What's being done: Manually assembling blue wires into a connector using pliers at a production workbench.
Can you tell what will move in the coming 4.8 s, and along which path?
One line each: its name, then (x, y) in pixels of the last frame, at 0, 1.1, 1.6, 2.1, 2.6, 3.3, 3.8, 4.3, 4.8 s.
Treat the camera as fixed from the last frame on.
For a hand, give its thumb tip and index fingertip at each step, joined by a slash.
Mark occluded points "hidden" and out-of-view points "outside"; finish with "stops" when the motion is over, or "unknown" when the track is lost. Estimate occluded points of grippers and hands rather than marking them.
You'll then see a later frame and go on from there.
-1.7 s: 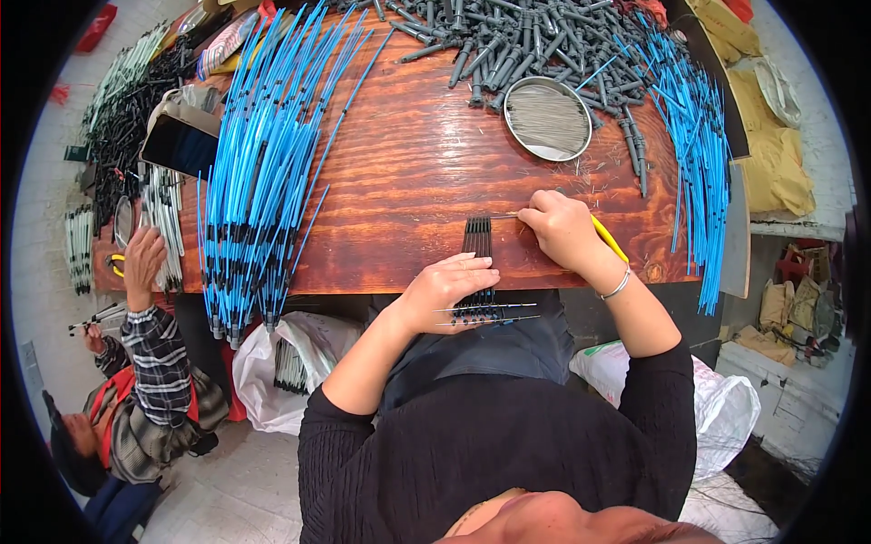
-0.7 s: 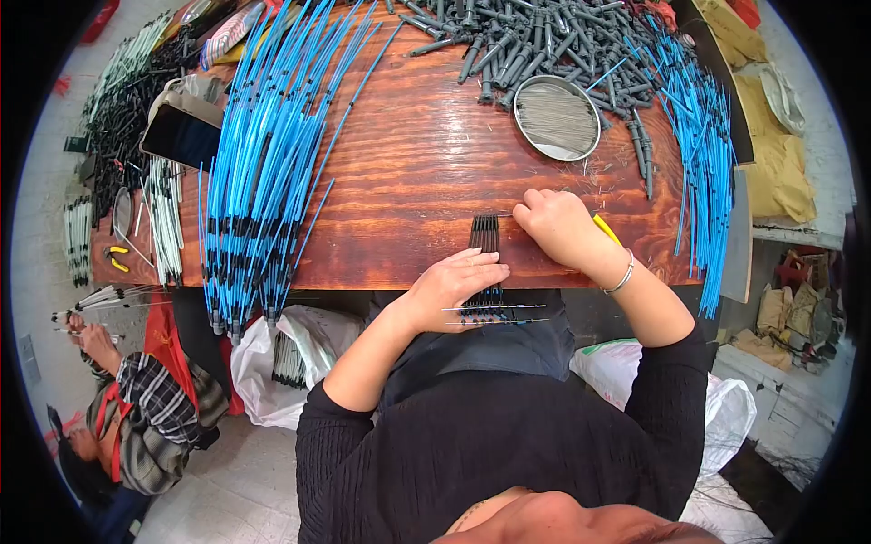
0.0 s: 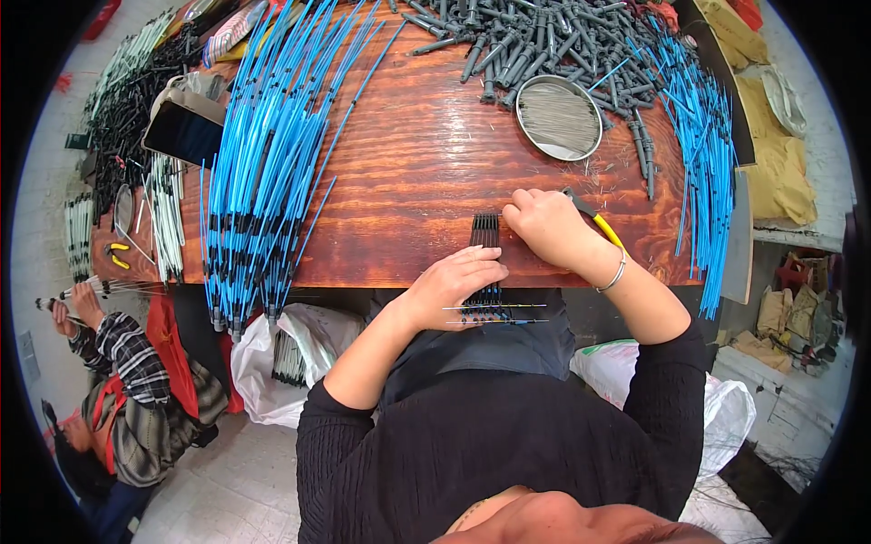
bundle of blue and black ribs: (485, 272) (494, 277) (520, 354) (522, 356) (565, 356) (649, 248) (688, 241) (702, 247) (702, 265)
left hand: (484, 309)/(505, 275) (502, 313)/(516, 272) (515, 360)/(533, 327) (516, 372)/(522, 349) (445, 239)/(433, 205) (621, 35)/(624, 28) (655, 33)/(658, 21) (674, 45)/(673, 37) (677, 50)/(677, 40)
right hand: (520, 224)/(521, 218) (527, 318)/(528, 267) (502, 386)/(503, 365) (502, 393)/(496, 377) (557, 368)/(544, 354) (643, 267)/(631, 250) (689, 260)/(679, 240) (703, 267)/(694, 247) (703, 287)/(691, 267)

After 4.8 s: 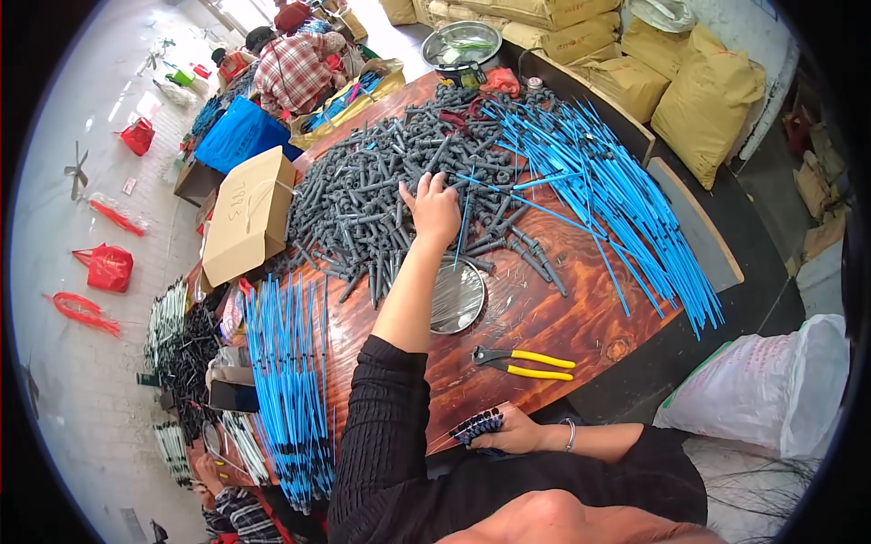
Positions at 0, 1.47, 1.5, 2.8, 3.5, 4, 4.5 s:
bundle of blue and black ribs: (478, 427) (398, 492) (392, 497) (359, 517) stops
gray plastic notched connector: hidden (297, 475) (292, 484) (313, 513) (316, 520) (318, 522) (325, 527)
left hand: (454, 205)/(448, 194) (293, 474)/(284, 461) (290, 483)/(280, 471) (306, 515)/(308, 504) (329, 530)/(310, 510) (330, 529)/(308, 512) (341, 535)/(318, 522)
right hand: (472, 446)/(459, 436) (387, 497)/(392, 494) (382, 502)/(387, 499) (351, 523)/(357, 516) (350, 526)/(353, 521) stops

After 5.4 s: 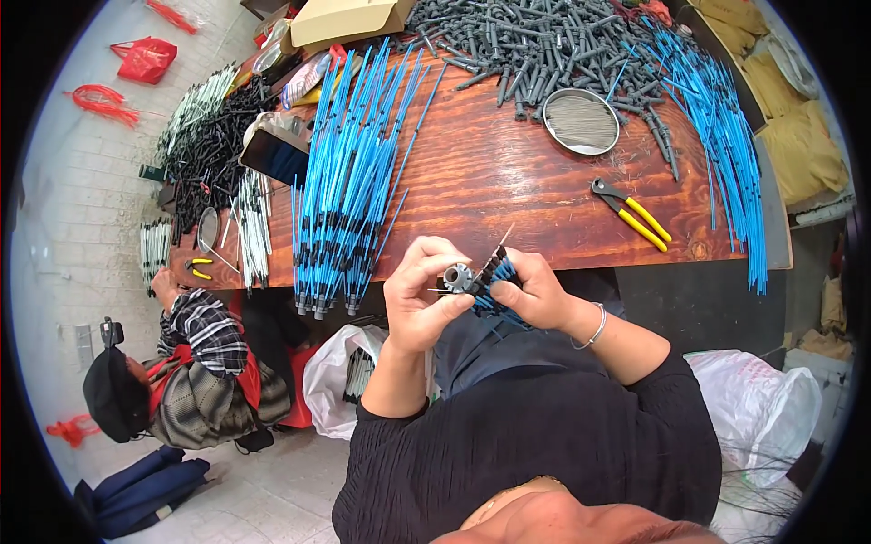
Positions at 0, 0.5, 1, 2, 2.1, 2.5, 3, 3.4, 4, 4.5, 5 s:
bundle of blue and black ribs: (498, 283) (501, 291) (504, 291) (494, 260) (495, 259) (493, 265) (497, 266) (501, 268) (487, 274) (483, 282) (483, 284)
gray plastic notched connector: (459, 279) (467, 301) (473, 300) (458, 235) (459, 235) (460, 243) (463, 245) (469, 244) (455, 258) (448, 273) (449, 274)
left hand: (476, 300)/(466, 259) (470, 334)/(482, 285) (465, 333)/(478, 283) (468, 249)/(454, 228) (469, 249)/(455, 228) (467, 258)/(456, 230) (481, 260)/(461, 226) (485, 258)/(471, 226) (480, 266)/(462, 235) (490, 266)/(468, 253) (488, 270)/(468, 257)
right hand: (488, 293)/(490, 280) (492, 310)/(501, 300) (496, 305)/(515, 303) (504, 265)/(510, 244) (503, 266)/(509, 243) (500, 263)/(495, 247) (502, 275)/(497, 258) (511, 276)/(510, 260) (494, 284)/(492, 275) (494, 285)/(490, 283) (491, 289)/(489, 288)

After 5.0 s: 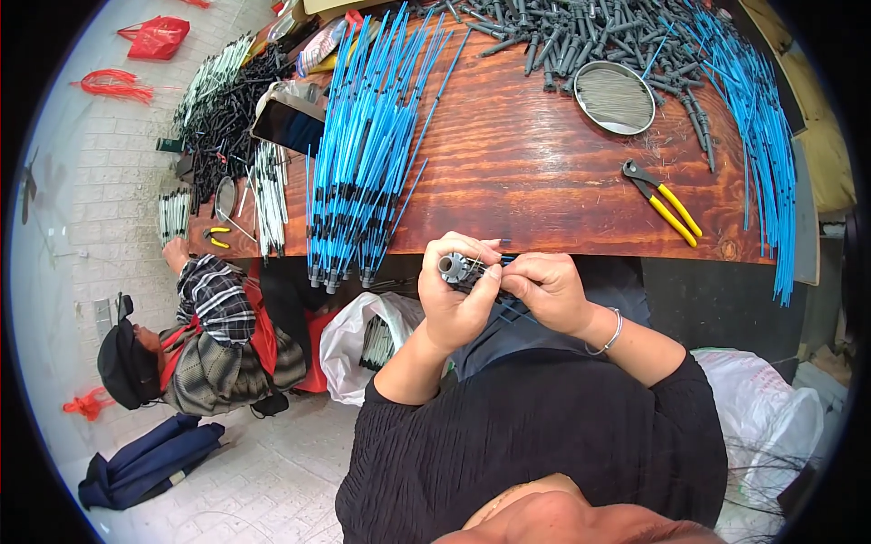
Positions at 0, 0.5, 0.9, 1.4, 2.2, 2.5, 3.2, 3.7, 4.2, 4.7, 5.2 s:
bundle of blue and black ribs: (493, 279) (493, 283) (495, 289) (458, 311) (499, 300) (499, 310) (505, 304) (496, 300) (493, 286) (489, 273) (506, 271)
gray plastic notched connector: (455, 268) (454, 270) (455, 275) (401, 299) (463, 365) (479, 362) (497, 315) (493, 309) (499, 312) (493, 297) (507, 299)
yellow-handled pliers: (661, 201) (661, 201) (661, 201) (661, 201) (651, 198) (655, 237) (588, 294) (579, 289) (587, 336) (583, 310) (586, 330)
left hand: (498, 266)/(476, 252) (494, 265)/(472, 251) (503, 284)/(476, 263) (445, 301)/(429, 300) (502, 364)/(475, 353) (522, 364)/(502, 351) (534, 327)/(523, 289) (529, 314)/(514, 278) (523, 347)/(524, 295) (524, 337)/(518, 279) (530, 341)/(529, 284)
right hand: (502, 284)/(500, 281) (502, 286)/(500, 284) (500, 294)/(499, 293) (519, 288)/(520, 280) (664, 226)/(664, 213) (643, 254)/(646, 238) (597, 302)/(568, 272) (583, 284)/(559, 258) (588, 349)/(581, 320) (598, 337)/(596, 306) (591, 352)/(591, 337)

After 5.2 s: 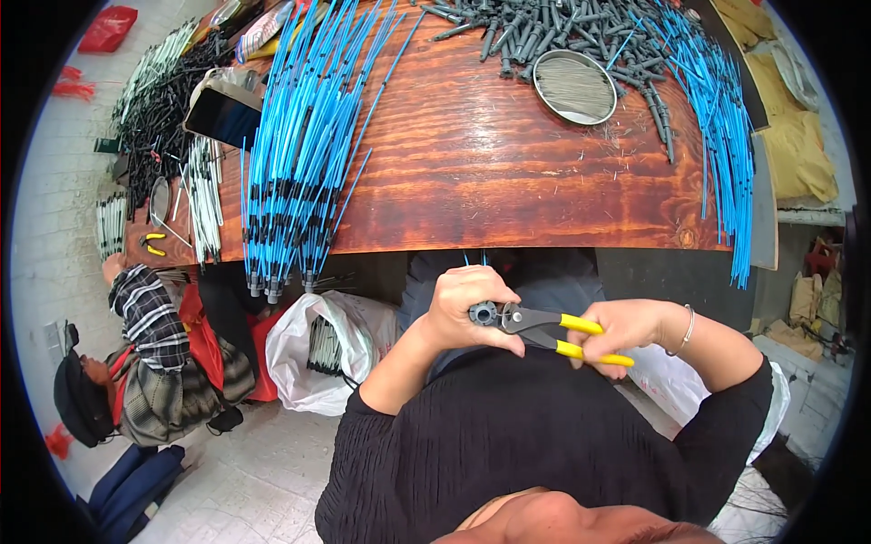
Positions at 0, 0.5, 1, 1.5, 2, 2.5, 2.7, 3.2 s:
bundle of blue and black ribs: (479, 282) (475, 274) (490, 279) (495, 296) (496, 291) (488, 292) (488, 294) (478, 290)
gray plastic notched connector: (483, 314) (475, 304) (485, 308) (474, 308) (469, 309) (465, 318) stops
yellow-handled pliers: (559, 333) (555, 304) (565, 296) (556, 303) (558, 308) (558, 305) (561, 296) (544, 291)
left hand: (513, 360)/(507, 295) (525, 341)/(508, 286) (527, 348)/(512, 291) (526, 355)/(504, 271) (510, 363)/(495, 262) (489, 377)/(504, 278) (487, 381)/(506, 281) (488, 380)/(503, 285)
right hand: (579, 364)/(572, 345) (576, 320)/(587, 279) (581, 313)/(598, 286) (573, 322)/(580, 293) (582, 328)/(572, 299) (589, 318)/(572, 289) (595, 307)/(571, 272) (584, 294)/(562, 254)

